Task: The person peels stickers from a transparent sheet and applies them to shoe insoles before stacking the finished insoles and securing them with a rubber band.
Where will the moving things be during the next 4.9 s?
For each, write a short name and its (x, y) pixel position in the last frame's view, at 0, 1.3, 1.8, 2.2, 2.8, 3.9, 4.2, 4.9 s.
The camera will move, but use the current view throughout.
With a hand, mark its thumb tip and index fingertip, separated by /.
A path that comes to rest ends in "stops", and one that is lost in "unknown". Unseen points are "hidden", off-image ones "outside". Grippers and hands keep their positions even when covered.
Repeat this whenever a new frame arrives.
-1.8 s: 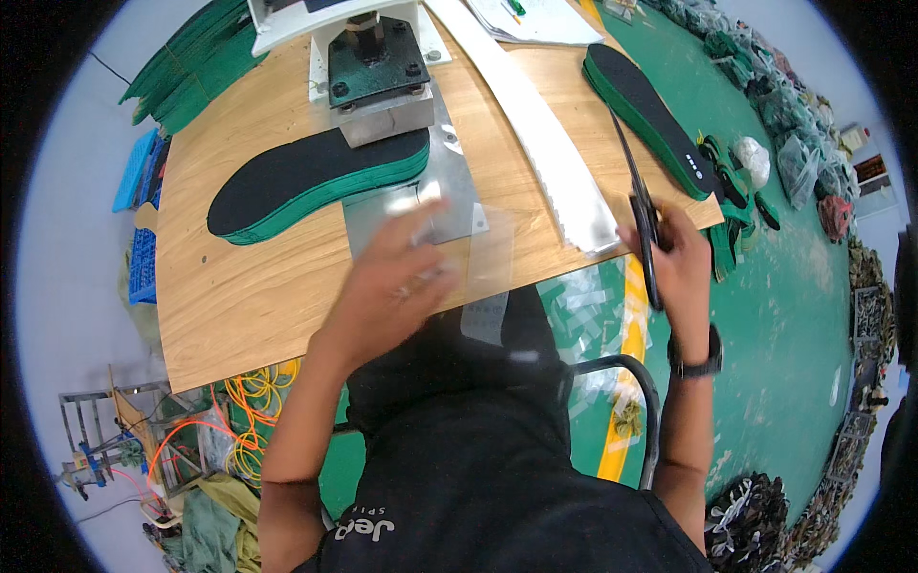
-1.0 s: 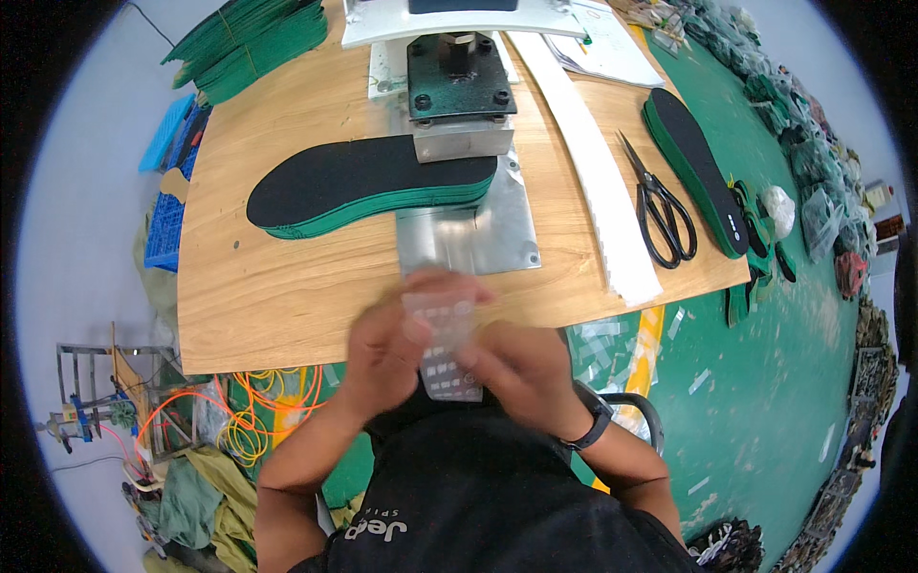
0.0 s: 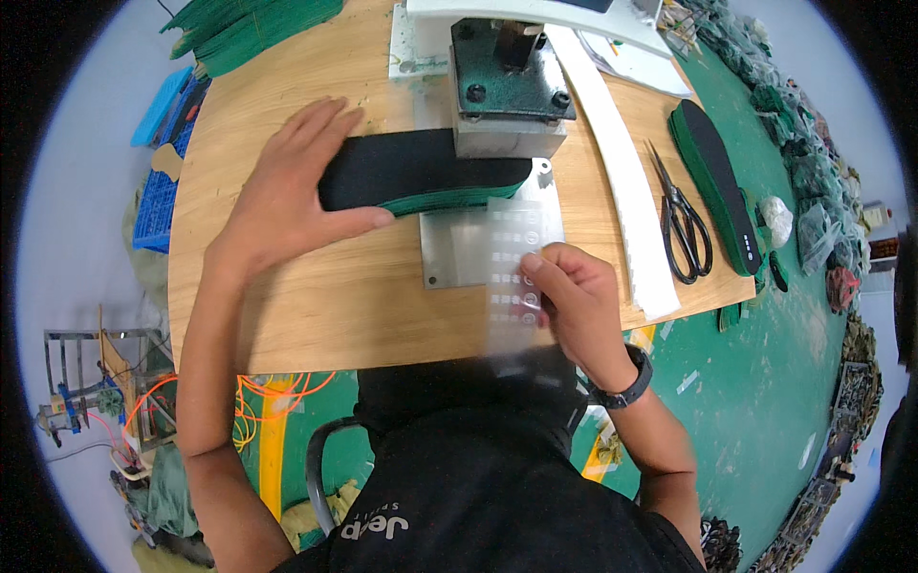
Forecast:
transparent sticker sheet: (514, 284) (500, 254) (499, 265) (513, 292) (499, 255) (495, 266) (499, 267) (500, 260)
left hand: (373, 212)/(352, 110) (421, 199)/(410, 125) (417, 195)/(417, 132) (377, 169)/(383, 156) (359, 159)/(355, 158) (390, 178)/(400, 137) (418, 206)/(423, 117) (360, 146)/(366, 130)
right hand: (529, 261)/(523, 280) (514, 197)/(510, 215) (517, 195)/(508, 217) (525, 277)/(518, 293) (512, 224)/(504, 246) (514, 191)/(502, 221) (524, 189)/(511, 221) (513, 196)/(505, 214)

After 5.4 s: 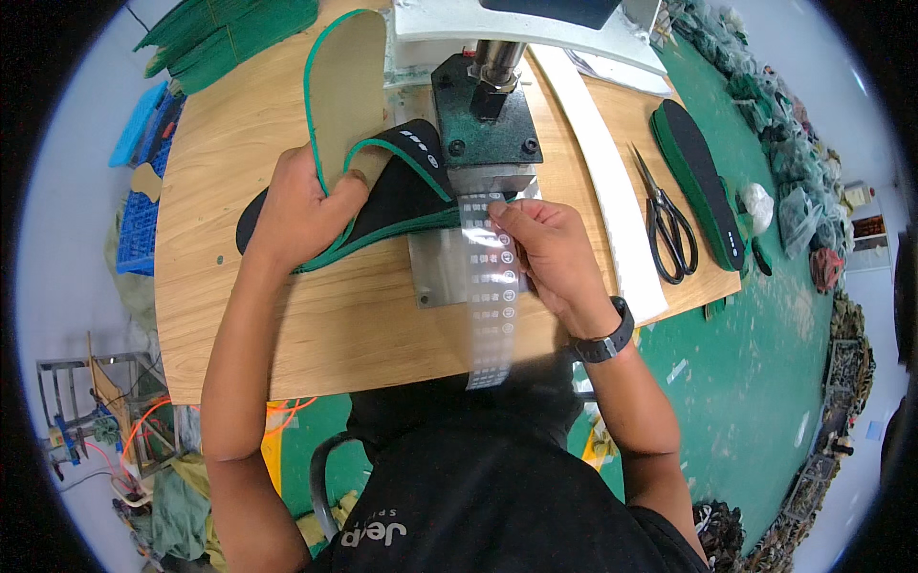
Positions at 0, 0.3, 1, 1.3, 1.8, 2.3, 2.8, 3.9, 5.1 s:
transparent sticker sheet: (491, 284) (489, 285) (488, 279) (489, 281) (491, 290) (487, 281) (485, 282) (523, 279) (474, 280)
stack of black and green insoles: (376, 209) (382, 194) (360, 207) (361, 208) (383, 198) (359, 206) (347, 208) (377, 186) (333, 205)
left hand: (353, 173)/(356, 165) (411, 211)/(403, 151) (343, 165)/(351, 155) (340, 169)/(350, 150) (405, 226)/(398, 158) (359, 164)/(364, 147) (342, 162)/(350, 150) (386, 212)/(394, 148) (335, 174)/(330, 160)
right hand: (498, 207)/(494, 233) (503, 205)/(495, 234) (493, 208)/(489, 232) (494, 208)/(492, 231) (500, 210)/(495, 240) (505, 213)/(495, 241) (490, 215)/(489, 248) (553, 222)/(538, 237) (492, 218)/(483, 239)

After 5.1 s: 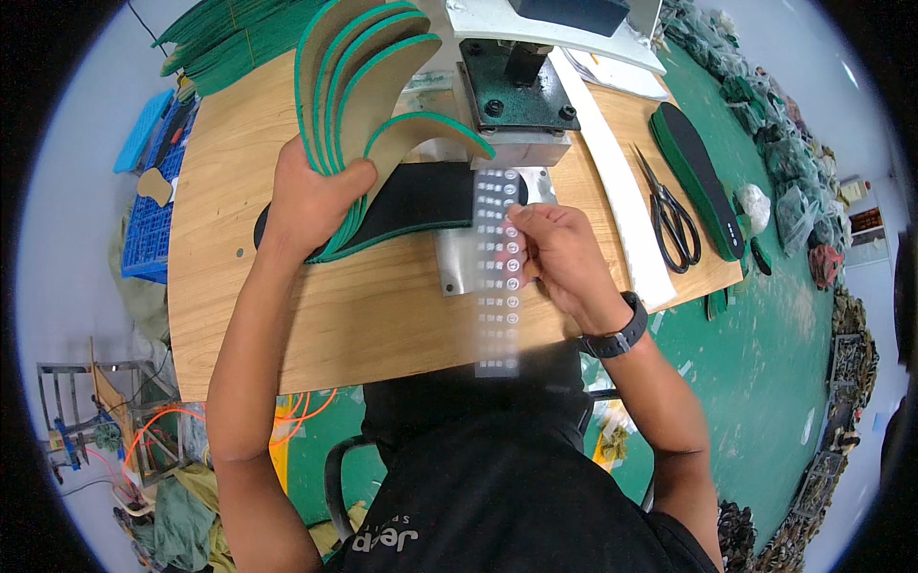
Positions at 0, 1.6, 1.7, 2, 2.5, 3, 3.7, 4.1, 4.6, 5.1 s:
transparent sticker sheet: (498, 269) (504, 274) (502, 272) (501, 268) (500, 277) (518, 257) (496, 270) (498, 266) (497, 275) (508, 266)
stack of black and green insoles: (364, 195) (395, 181) (390, 174) (383, 170) (402, 182) (399, 180) (366, 191) (368, 188) (406, 183) (380, 177)
left hand: (368, 165)/(362, 153) (409, 181)/(403, 142) (407, 177)/(400, 144) (404, 163)/(392, 146) (421, 195)/(410, 128) (407, 193)/(405, 146) (362, 165)/(360, 154) (364, 164)/(362, 150) (414, 217)/(413, 125) (387, 177)/(385, 140)
right hand: (514, 211)/(505, 231) (516, 210)/(513, 247) (514, 210)/(511, 246) (510, 216)/(514, 242) (511, 220)/(511, 244) (540, 209)/(536, 232) (503, 218)/(509, 247) (506, 215)/(512, 245) (505, 214)/(510, 246) (525, 211)/(524, 239)

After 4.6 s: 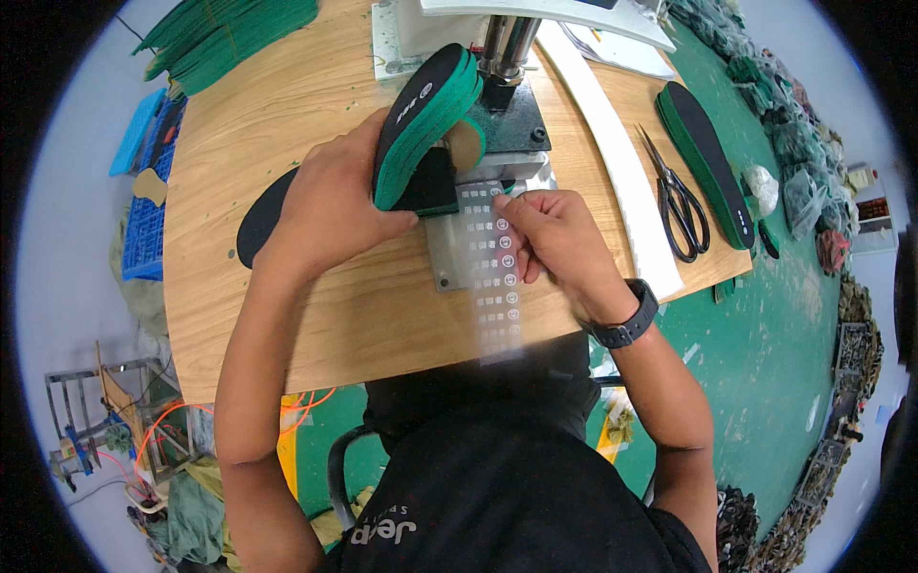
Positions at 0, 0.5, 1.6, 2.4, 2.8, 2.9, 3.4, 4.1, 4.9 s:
transparent sticker sheet: (493, 268) (505, 256) (494, 268) (494, 248) (493, 248) (492, 247) (495, 256) (539, 219) (489, 237)
stack of black and green insoles: (393, 175) (364, 171) (378, 181) (335, 169) (338, 170) (337, 170) (358, 174) (369, 185) (316, 170)
left hand: (403, 210)/(398, 113) (371, 170)/(368, 132) (394, 201)/(380, 107) (336, 169)/(324, 140) (340, 166)/(329, 138) (341, 168)/(330, 141) (371, 183)/(354, 125) (378, 203)/(370, 134) (327, 165)/(314, 142)
right hand: (500, 203)/(506, 236) (521, 199)/(521, 229) (498, 202)/(508, 236) (504, 203)/(512, 235) (500, 203)/(509, 234) (500, 202)/(509, 234) (497, 202)/(513, 237) (569, 200)/(562, 221) (496, 198)/(507, 231)

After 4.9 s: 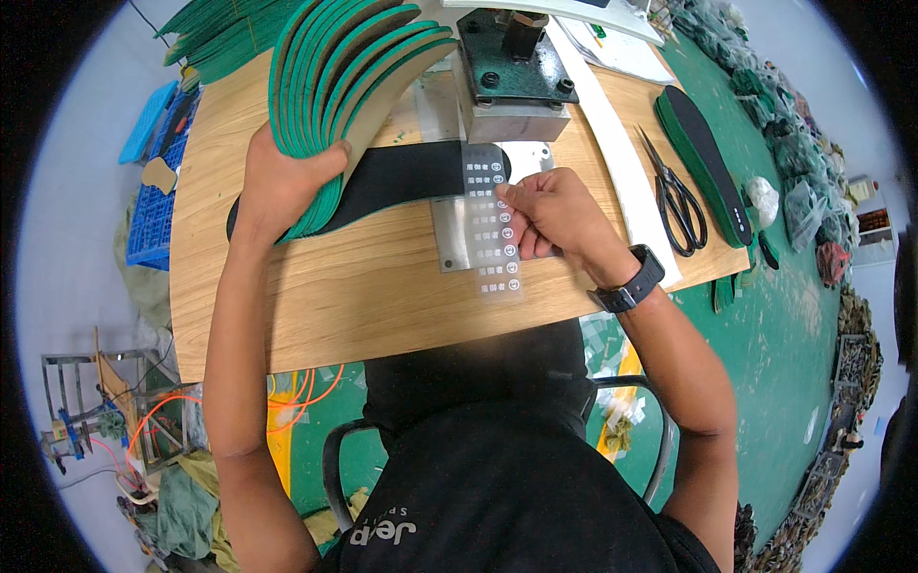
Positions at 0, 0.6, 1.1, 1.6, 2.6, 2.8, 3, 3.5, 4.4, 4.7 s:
transparent sticker sheet: (492, 226) (491, 231) (492, 224) (485, 231) (548, 204) stops
stack of black and green insoles: (330, 152) (337, 152) (345, 153) (353, 154) (252, 145) (186, 177) (248, 197) (298, 325) (278, 205) (259, 241)
stack of black and green insoles: (703, 163) (703, 163) (703, 163) (703, 163) (703, 163) (698, 168) (701, 158) (778, 207) (318, 259) (304, 289)
left hand: (342, 147)/(329, 127) (348, 153)/(334, 133) (360, 156)/(351, 127) (367, 164)/(364, 119) (242, 166)/(220, 124) (196, 194)/(169, 145) (211, 265)/(175, 206) (233, 345)/(203, 305) (271, 390)/(163, 267) (281, 347)/(186, 244)
right hand: (500, 188)/(510, 219) (500, 189)/(511, 223) (508, 190)/(514, 222) (504, 200)/(516, 227) (711, 163)/(718, 175) (706, 169)/(707, 170) (703, 170)/(715, 152) (800, 292)/(768, 215) (356, 308)/(293, 177) (351, 329)/(275, 199)

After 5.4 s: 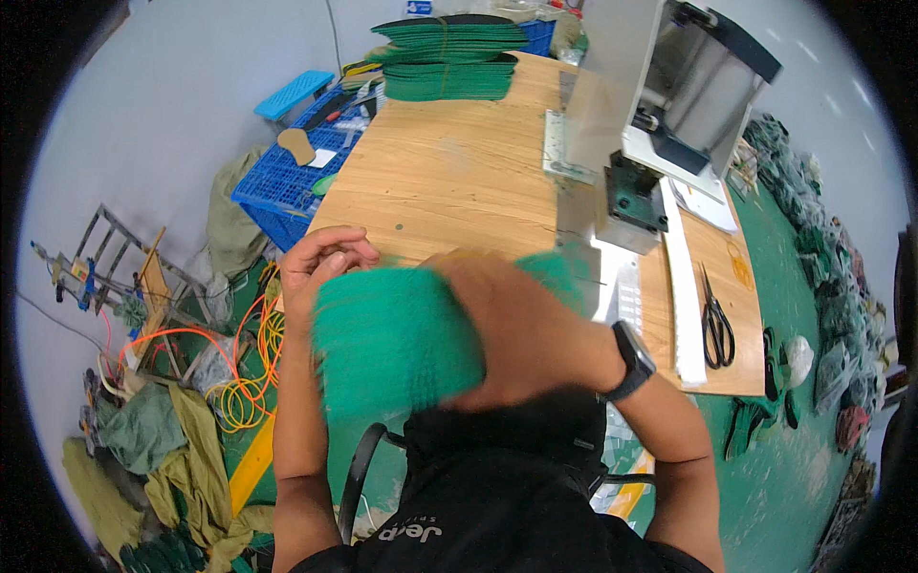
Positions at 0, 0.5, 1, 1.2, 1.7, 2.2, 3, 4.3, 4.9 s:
stack of black and green insoles: (423, 304) (475, 504) (599, 457) (656, 404) (726, 352) (719, 379) (736, 448) hidden hidden
stack of black and green insoles: (430, 365) (514, 556) (624, 534) (650, 490) (722, 418) (738, 359) (753, 479) hidden hidden
yellow rubber band: hidden (394, 484) (605, 429) (656, 405) (647, 464) (715, 407) (712, 491) hidden hidden
banded bundle of green insoles: (446, 37) (446, 37) (446, 37) (446, 37) (446, 37) (446, 37) (446, 37) (446, 37) (458, 22)
left hand: (341, 271)/(372, 246) (506, 414)/(514, 418) (532, 392)/(514, 391) (572, 429)/(557, 433) (604, 486)/(619, 476) (690, 419)/(679, 318) (713, 473)/(713, 459) (438, 40)/(436, 18) (455, 41)/(452, 17)
right hand: (455, 393)/(429, 276) (531, 568)/(490, 456) (596, 511)/(659, 432) (619, 480)/(707, 398) (675, 437)/(745, 370) (753, 405)/(795, 393) (732, 494)/(723, 466) (768, 403)/(785, 388) (706, 394)/(720, 374)

